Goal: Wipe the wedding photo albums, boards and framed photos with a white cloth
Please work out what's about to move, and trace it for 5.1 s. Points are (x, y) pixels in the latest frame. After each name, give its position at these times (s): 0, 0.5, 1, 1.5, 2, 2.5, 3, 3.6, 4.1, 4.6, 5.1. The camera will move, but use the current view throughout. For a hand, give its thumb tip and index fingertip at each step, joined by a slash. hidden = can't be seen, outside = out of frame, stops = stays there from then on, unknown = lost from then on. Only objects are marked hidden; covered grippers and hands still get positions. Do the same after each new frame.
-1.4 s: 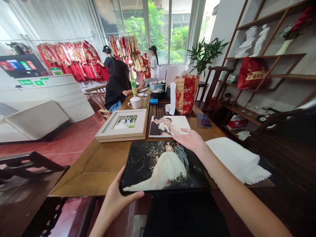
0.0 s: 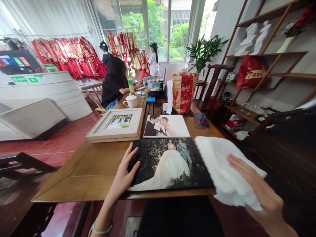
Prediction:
white cloth: (229, 170) (194, 162) (191, 156) (194, 181) (186, 159) (188, 146) (192, 184) (200, 173) (189, 146) (190, 187) (183, 147)
left hand: (140, 160)/(140, 148) (144, 163)/(144, 151) (144, 162)/(144, 151) (145, 164)/(145, 150) (143, 162)/(145, 149) (145, 164)/(146, 150) (143, 162)/(144, 148) (144, 162)/(145, 148) (144, 163)/(147, 151) stops
right hand: (237, 188)/(231, 168) (200, 169)/(183, 155) (197, 166)/(180, 152) (204, 194)/(178, 175) (193, 178)/(168, 159) (193, 159)/(175, 144) (204, 203)/(175, 175) (206, 187)/(181, 160) (194, 158)/(177, 142) (201, 209)/(173, 180) (187, 159)/(171, 142)

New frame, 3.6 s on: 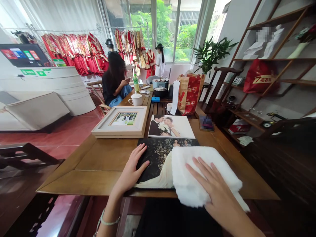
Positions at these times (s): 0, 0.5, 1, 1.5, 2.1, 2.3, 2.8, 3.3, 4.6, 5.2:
white cloth: (206, 176) (195, 147) (195, 189) (189, 148) (200, 166) (193, 151) (176, 190) (163, 154) (193, 158) (172, 183)
left hand: (148, 160)/(149, 146) (148, 161)/(151, 149) (148, 161)/(151, 150) (147, 161)/(151, 150) (146, 160)/(146, 146) (146, 159)/(146, 144) (141, 155)/(142, 143) (141, 155)/(142, 143) (143, 156)/(148, 147) (141, 154)/(146, 147)
right hand: (211, 191)/(186, 161) (199, 160)/(181, 143) (204, 212)/(177, 181) (191, 161)/(176, 142) (207, 186)/(182, 160) (190, 162)/(179, 143) (187, 219)/(157, 184) (159, 170)/(149, 149) (193, 174)/(178, 152) (174, 197)/(157, 175)

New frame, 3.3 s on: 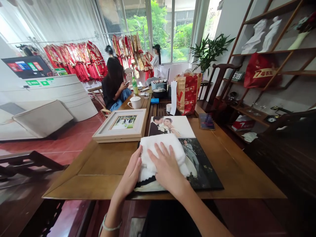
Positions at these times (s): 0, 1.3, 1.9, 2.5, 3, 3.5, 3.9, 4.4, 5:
white cloth: (162, 156) (193, 158) (173, 184) (182, 190) (193, 142) (214, 188) (189, 141) (210, 187) (181, 142)
left hand: (140, 158)/(142, 146) (143, 159)/(147, 150) (141, 157)/(145, 150) (141, 158)/(146, 149) stops
right hand: (159, 172)/(149, 151) (194, 174)/(178, 152) (175, 199)/(158, 177) (192, 222)/(164, 187) (194, 151)/(182, 139) (222, 212)/(192, 180) (193, 153)/(179, 141) (218, 219)/(190, 183) (184, 154)/(172, 141)

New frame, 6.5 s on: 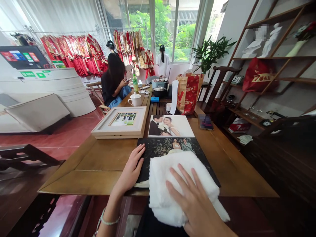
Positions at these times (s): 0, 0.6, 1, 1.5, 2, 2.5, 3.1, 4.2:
white cloth: (183, 186) (171, 152) (172, 183) (161, 194) (171, 152) (169, 150) (172, 162) (183, 183)
left hand: (142, 158)/(148, 147) (142, 158)/(147, 147) (142, 157)/(147, 147) (138, 153)/(146, 147) (144, 158)/(148, 147) stops
right hand: (193, 217)/(166, 185) (170, 164)/(159, 151) (168, 203)/(156, 181) (151, 209)/(144, 191) (176, 162)/(160, 157) (176, 158)/(159, 153) (167, 171)/(157, 163) (192, 210)/(160, 173)

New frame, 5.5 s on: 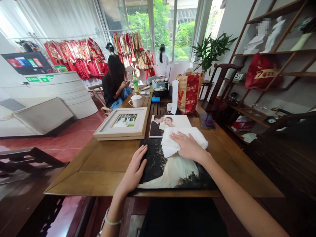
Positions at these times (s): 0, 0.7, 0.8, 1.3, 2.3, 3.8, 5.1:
white cloth: (184, 142) (199, 154) (195, 146) (199, 174) (201, 151) (216, 183) (204, 157)
right hand: (184, 152)/(170, 136) (207, 170)/(181, 148) (199, 158)/(179, 140) (214, 198)/(178, 168) (208, 167)/(185, 146) (224, 209)/(191, 170) (203, 170)/(186, 148)

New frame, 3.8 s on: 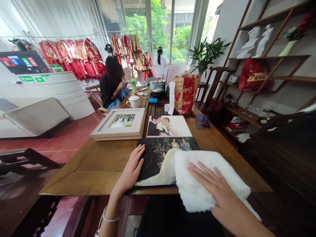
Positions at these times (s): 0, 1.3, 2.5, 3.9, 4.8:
white cloth: (210, 180) (199, 155) (177, 145) (166, 190) (176, 181)
right hand: (218, 204)/(187, 168) (199, 168)/(182, 147) (177, 158)/(164, 141) (155, 217)/(145, 181) (182, 205)/(156, 173)

